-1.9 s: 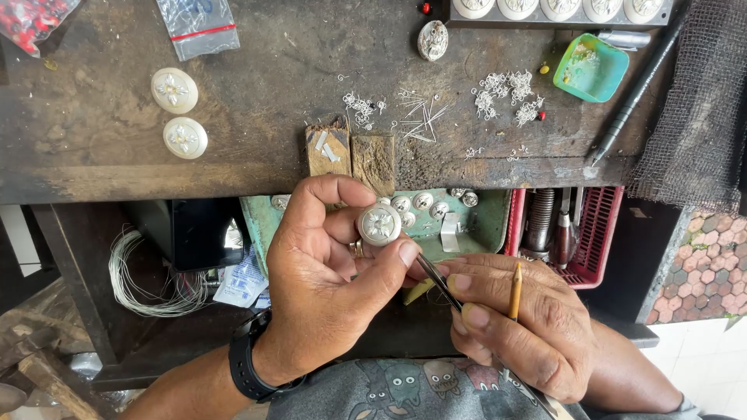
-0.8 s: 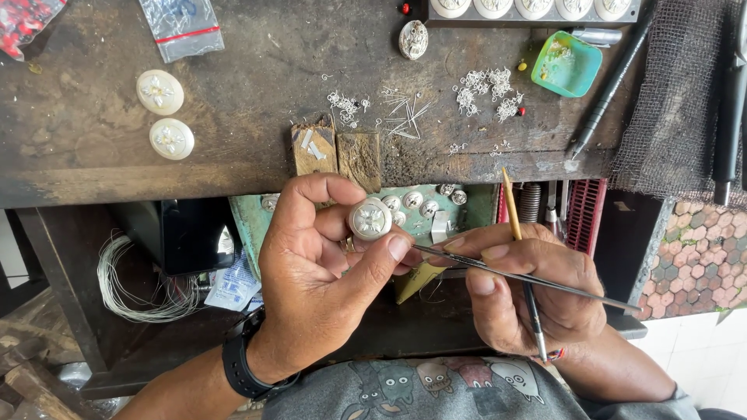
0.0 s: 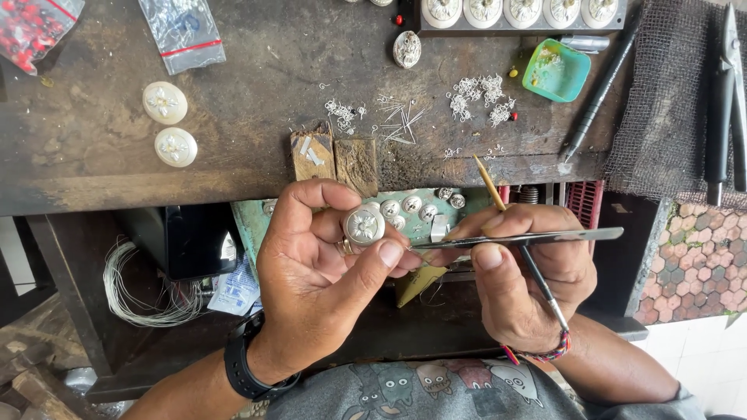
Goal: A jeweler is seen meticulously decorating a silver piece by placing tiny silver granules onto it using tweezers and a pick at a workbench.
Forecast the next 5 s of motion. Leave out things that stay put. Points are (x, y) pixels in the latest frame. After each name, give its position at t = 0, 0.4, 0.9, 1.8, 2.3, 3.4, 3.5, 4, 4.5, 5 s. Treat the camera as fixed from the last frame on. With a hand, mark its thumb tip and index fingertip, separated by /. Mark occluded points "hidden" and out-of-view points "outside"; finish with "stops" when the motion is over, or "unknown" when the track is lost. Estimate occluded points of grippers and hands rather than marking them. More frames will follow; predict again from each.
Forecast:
round silver ornament: (364, 225) (364, 224) (364, 224) (376, 221) (399, 232) stops
long metal tweezers: (517, 239) (509, 240) (509, 240) (534, 240) (520, 236) (517, 254) (517, 254) (515, 251) (517, 268) (515, 269)
thin wooden-handled brush pick: (522, 245) (513, 243) (511, 244) (541, 246) (524, 242) (518, 251) (518, 251) (516, 251) (518, 260) (515, 259)
left hand: (393, 246)/(356, 208) (394, 248)/(356, 206) (392, 247)/(355, 207) (401, 246)/(373, 201) (416, 258)/(399, 210) (412, 256)/(405, 203) stops
right hand: (489, 251)/(506, 232) (479, 252)/(493, 233) (478, 252)/(492, 236) (507, 250)/(526, 235) (490, 243)/(502, 232) (482, 256)/(495, 243) (480, 257)/(491, 243) (478, 254)/(495, 237) (474, 266)/(474, 271) (469, 266)/(477, 269)

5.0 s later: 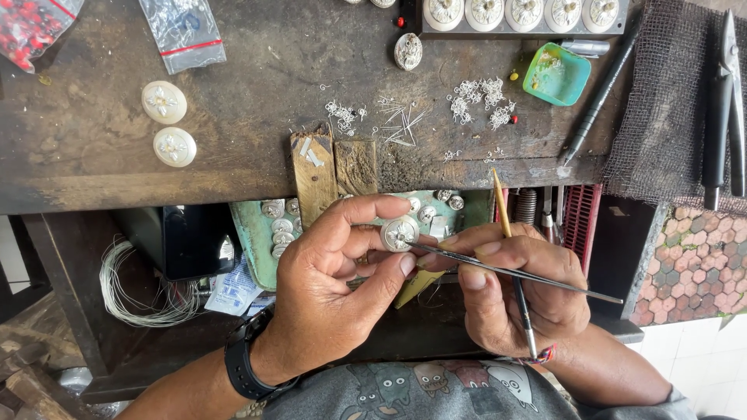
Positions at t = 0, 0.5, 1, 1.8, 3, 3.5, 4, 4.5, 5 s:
round silver ornament: (399, 233) (400, 233) (400, 233) (415, 246) (403, 220) (395, 219) stops
long metal tweezers: (515, 273) (513, 275) (513, 275) (714, 263) (624, 167) (521, 178) (464, 162) (450, 160) (506, 151)
thin wooden-handled brush pick: (515, 264) (513, 265) (513, 266) (722, 257) (628, 162) (530, 172) (468, 148) (456, 148) (510, 150)
left hand: (411, 258)/(405, 208) (410, 258)/(404, 209) (412, 259)/(406, 210) (426, 275)/(424, 216) (414, 245)/(400, 199) (406, 241)/(401, 200) (397, 236)/(395, 197) (402, 239)/(398, 195) (403, 238)/(395, 199)
right hand: (470, 270)/(477, 273) (469, 268)/(471, 272) (472, 271)/(469, 273) (670, 254)/(701, 235) (589, 146)/(601, 138) (480, 169)/(504, 152) (435, 149)/(444, 142) (426, 148)/(431, 145) (465, 152)/(496, 134)

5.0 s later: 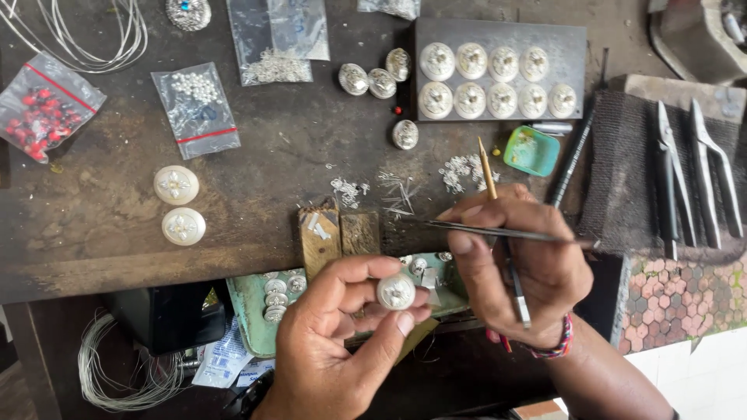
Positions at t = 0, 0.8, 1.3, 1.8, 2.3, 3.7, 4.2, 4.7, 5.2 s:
round silver ornament: (396, 292) (401, 301) (403, 296) (411, 301) (412, 302) (411, 302) stops
long metal tweezers: (500, 232) (514, 286) (539, 309) (527, 305) (526, 310) (526, 341) (531, 341) (529, 341) (543, 360)
thin wooden-handled brush pick: (503, 232) (525, 299) (543, 311) (530, 308) (528, 310) (527, 330) (531, 329) (529, 329) (553, 341)
left hand: (410, 313)/(400, 273) (417, 328)/(398, 279) stops
right hand: (462, 232)/(490, 218) (486, 298)/(494, 284) (507, 315)/(530, 299) (497, 312)/(517, 298) (492, 313)/(511, 300) (487, 336)/(511, 326) (489, 334)/(496, 332) (486, 333)/(496, 333) (512, 356)/(515, 348)

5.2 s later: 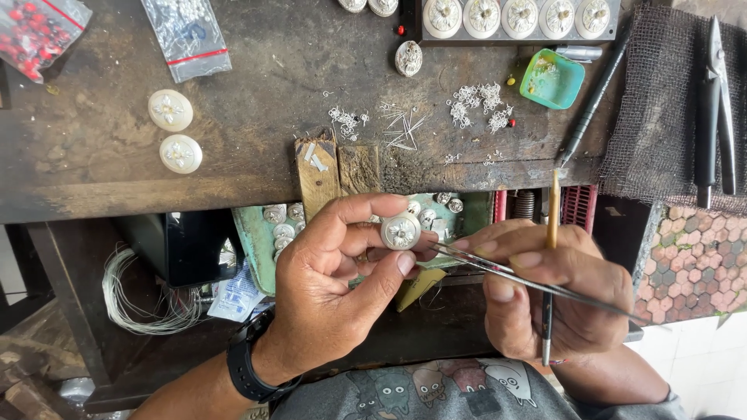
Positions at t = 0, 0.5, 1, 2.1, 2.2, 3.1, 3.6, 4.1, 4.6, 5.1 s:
round silver ornament: (400, 231) (398, 237) (399, 235) (399, 232) (399, 232) (398, 230) (398, 232) (398, 230) (376, 219) (365, 218)
long metal tweezers: (537, 286) (517, 322) (514, 316) (515, 310) (513, 308) (513, 301) (513, 301) (517, 306) (516, 313) (504, 325)
thin wooden-handled brush pick: (550, 267) (525, 292) (522, 287) (521, 282) (519, 281) (518, 276) (519, 276) (522, 279) (521, 285) (513, 295)
left hand: (412, 254)/(403, 208) (414, 259)/(393, 221) (415, 256)/(395, 219) (416, 255)/(394, 216) (415, 253)/(394, 216) (414, 254)/(391, 214) (416, 254)/(392, 216) (416, 253)/(392, 215) (399, 244)/(367, 203) (390, 240)/(351, 202)
right hand: (504, 281)/(510, 276) (478, 305)/(499, 288) (475, 301)/(493, 283) (476, 298)/(492, 281) (475, 297)/(487, 280) (474, 294)/(486, 274) (476, 296)/(488, 275) (477, 297)/(486, 279) (475, 300)/(489, 282) (465, 311)/(483, 291)

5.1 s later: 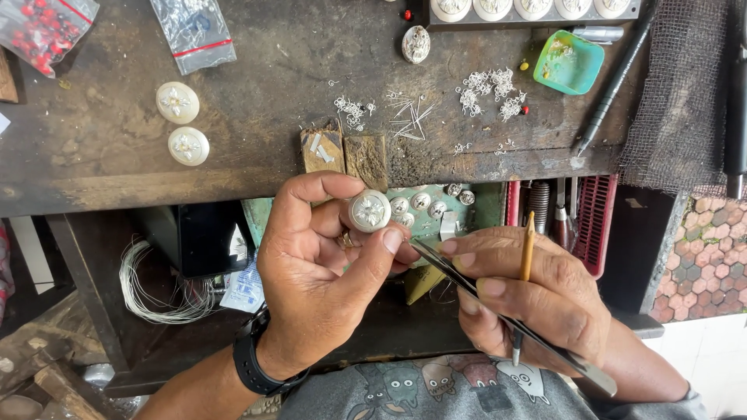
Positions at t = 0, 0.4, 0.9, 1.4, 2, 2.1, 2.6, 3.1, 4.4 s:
round silver ornament: (370, 210) (368, 212) (368, 212) (368, 214) (369, 214) (370, 215) (375, 216) (377, 215) (400, 224)
long metal tweezers: (514, 320) (493, 316) (490, 315) (490, 315) (492, 315) (492, 315) (529, 278) (528, 278) (545, 258)
thin wooden-handled brush pick: (523, 288) (505, 288) (501, 287) (500, 286) (501, 286) (501, 286) (526, 260) (524, 260) (544, 253)
left hand: (396, 232)/(356, 194) (393, 233)/(354, 196) (392, 233)/(354, 197) (392, 235)/(354, 199) (392, 234)/(354, 199) (393, 234)/(355, 199) (399, 238)/(364, 197) (402, 237)/(366, 199) (417, 251)/(396, 204)
right hand: (473, 305)/(491, 284) (459, 301)/(471, 283) (457, 301)/(466, 285) (459, 303)/(467, 283) (458, 303)/(468, 282) (456, 303)/(468, 283) (480, 276)/(493, 272) (480, 273)/(494, 267) (501, 259)/(533, 240)

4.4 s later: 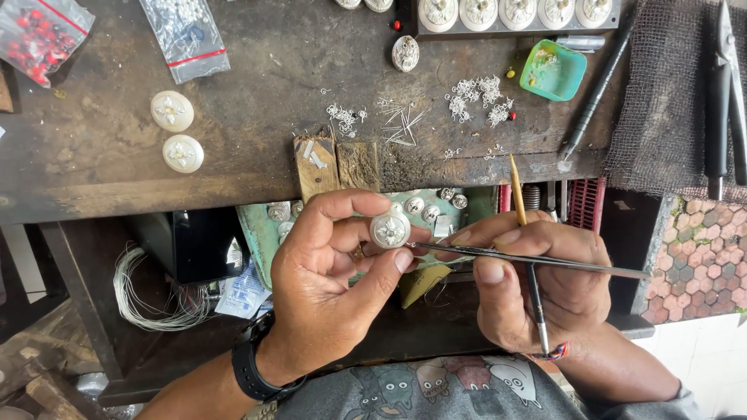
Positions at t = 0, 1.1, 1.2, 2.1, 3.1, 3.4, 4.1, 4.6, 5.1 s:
round silver ornament: (390, 229) (394, 233) (394, 232) (400, 231) (401, 231) (401, 231) (396, 237) (400, 242) (401, 242)
long metal tweezers: (530, 260) (520, 259) (520, 260) (520, 275) (518, 277) (518, 278) (521, 272) (510, 260) (511, 257)
thin wooden-handled brush pick: (529, 255) (517, 254) (517, 253) (516, 262) (512, 263) (512, 263) (526, 273) (516, 269) (518, 265)
left hand: (408, 255)/(386, 210) (412, 258)/(388, 215) (412, 258)/(388, 215) (411, 255)/(402, 206) (411, 256)/(403, 208) (412, 255)/(403, 207) (408, 262)/(401, 208) (408, 273)/(401, 212) (408, 271)/(401, 214)
right hand: (489, 262)/(518, 243) (472, 260)/(488, 261) (470, 259)/(479, 268) (476, 272)/(484, 266) (472, 274)/(471, 273) (471, 277)/(467, 277) (488, 274)/(505, 256) (477, 271)/(495, 254) (482, 270)/(496, 250)

